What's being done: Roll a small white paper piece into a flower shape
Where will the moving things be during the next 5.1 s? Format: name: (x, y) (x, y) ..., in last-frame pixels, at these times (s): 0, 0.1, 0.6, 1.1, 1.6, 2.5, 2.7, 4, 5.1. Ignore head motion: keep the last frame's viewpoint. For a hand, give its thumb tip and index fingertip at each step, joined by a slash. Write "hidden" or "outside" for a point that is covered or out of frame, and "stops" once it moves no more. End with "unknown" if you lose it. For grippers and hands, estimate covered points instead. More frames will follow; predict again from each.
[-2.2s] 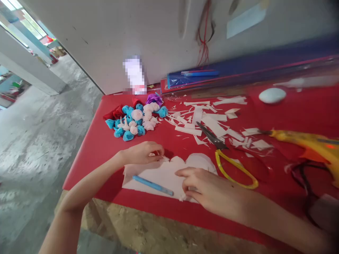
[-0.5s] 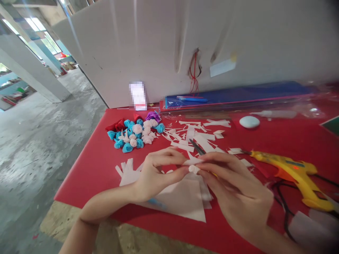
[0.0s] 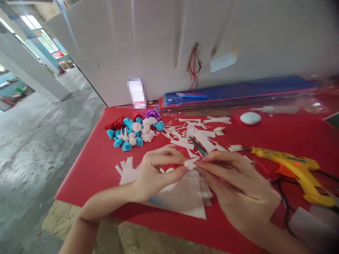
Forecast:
small white paper flower bud: (190, 166) (190, 166) (187, 164) (191, 158) (190, 164) (188, 169) (184, 168) (182, 173) (177, 176)
white paper petal: (191, 162) (192, 162) (189, 161) (192, 158) (192, 165) (191, 170) (189, 170) (188, 177) (185, 179)
left hand: (188, 167)/(195, 170) (188, 167)/(193, 171) (187, 167)/(190, 169) (187, 163)/(192, 163) (192, 169)/(197, 169) (193, 172)/(188, 177) (191, 171)/(185, 175) (191, 181)/(185, 179) (181, 183)/(180, 178)
right hand: (198, 163)/(192, 166) (198, 163)/(192, 165) (191, 162)/(192, 161) (192, 162)/(194, 165) (193, 169)/(193, 172) (190, 174)/(192, 181) (188, 184)/(192, 174) (189, 176)/(191, 182) (192, 181)/(184, 182)

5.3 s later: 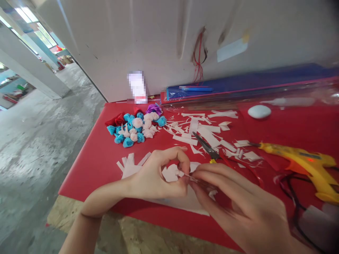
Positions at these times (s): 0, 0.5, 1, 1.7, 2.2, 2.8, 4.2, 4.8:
small white paper flower bud: (180, 174) (182, 171) (185, 170) (181, 171) (183, 173) (182, 172) (198, 173) (197, 176)
left hand: (183, 181)/(184, 177) (185, 180)/(193, 176) (187, 177)/(189, 177) (185, 178)/(185, 174) (188, 182)/(186, 177) (186, 181)/(188, 177) (181, 167)/(192, 179) (194, 170)/(184, 175)
right hand: (197, 178)/(191, 180) (189, 179)/(194, 181) (198, 177)/(198, 182) (203, 179)/(192, 179) (203, 176)/(192, 178) (208, 194)/(188, 184) (204, 173)/(202, 176) (194, 179)/(199, 179)

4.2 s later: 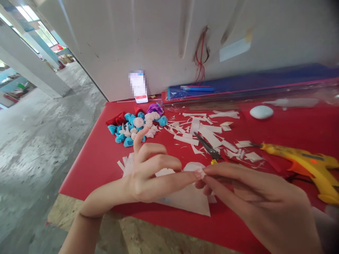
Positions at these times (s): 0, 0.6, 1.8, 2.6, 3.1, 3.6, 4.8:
small white paper flower bud: (200, 173) (199, 176) (198, 173) (189, 174) (196, 168) (196, 171) (191, 172)
left hand: (183, 167)/(194, 179) (196, 170)/(186, 175) (186, 167)/(186, 168) (175, 161)/(176, 167) (185, 164)/(185, 166) (189, 167)/(187, 169) (181, 168)/(180, 172)
right hand: (206, 174)/(204, 177) (196, 179)/(201, 179) (196, 177)/(199, 174) (187, 179)/(190, 178) (194, 177)/(193, 176) (191, 178)/(196, 177) (190, 179)/(193, 177)

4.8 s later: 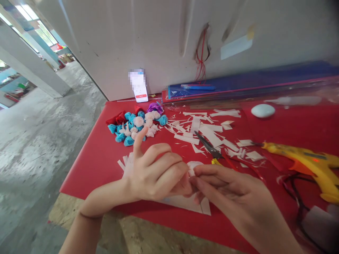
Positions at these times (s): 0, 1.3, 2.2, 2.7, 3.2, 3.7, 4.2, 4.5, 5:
small white paper flower bud: (192, 171) (199, 178) (198, 180) (201, 187) (197, 195) (201, 205) (203, 205) (203, 206) (204, 211)
left hand: (181, 167)/(180, 172) (183, 178)/(184, 186) (185, 164)/(193, 172) (195, 185)/(194, 191) (187, 189)/(190, 198) (199, 204)/(192, 203) (200, 206)/(195, 203) (200, 204)/(194, 204) (201, 206)/(201, 209)
right hand: (190, 178)/(193, 176) (212, 189)/(198, 179) (215, 177)/(191, 178) (215, 174)/(199, 187) (212, 180)/(196, 190) (208, 192)/(200, 197) (207, 193)/(202, 199) (206, 196)/(199, 203) (203, 205)/(200, 213)

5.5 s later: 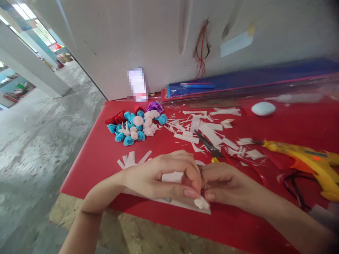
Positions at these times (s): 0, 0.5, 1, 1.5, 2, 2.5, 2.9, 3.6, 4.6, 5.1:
small white paper flower bud: (201, 203) (195, 183) (200, 171) (197, 171) (197, 172) (204, 171) (204, 170) (199, 175) (202, 187) (195, 199)
left hand: (200, 199)/(193, 199) (192, 172)/(187, 182) (193, 175)/(187, 177) (195, 175)/(184, 172) (192, 169)/(185, 168) (198, 168)/(196, 170) (206, 176)/(204, 178) (204, 176)/(196, 180) (203, 185)/(201, 183) (159, 163)/(163, 162)
right hand: (201, 199)/(198, 211) (194, 182)/(193, 190) (194, 179)/(194, 176) (194, 181)/(196, 173) (189, 180)/(194, 181) (201, 175)/(200, 179) (195, 172)/(191, 170) (199, 175)/(194, 177) (200, 179)/(194, 185) unknown

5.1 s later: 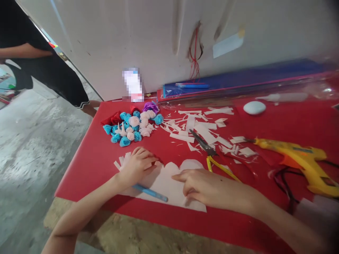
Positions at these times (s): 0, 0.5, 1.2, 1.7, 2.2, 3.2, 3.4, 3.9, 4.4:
small white paper flower bud: (190, 197) (186, 204) (186, 204) (186, 204) (186, 204) (187, 204) (187, 204) (174, 198) (169, 195)
left hand: (156, 163)/(159, 162) (156, 167)/(159, 166) (159, 164)/(159, 162) (160, 164)/(160, 165) (158, 164)/(160, 165) (158, 164)/(161, 166) (157, 163)/(160, 166) (157, 162)/(161, 159) (152, 154)/(155, 157)

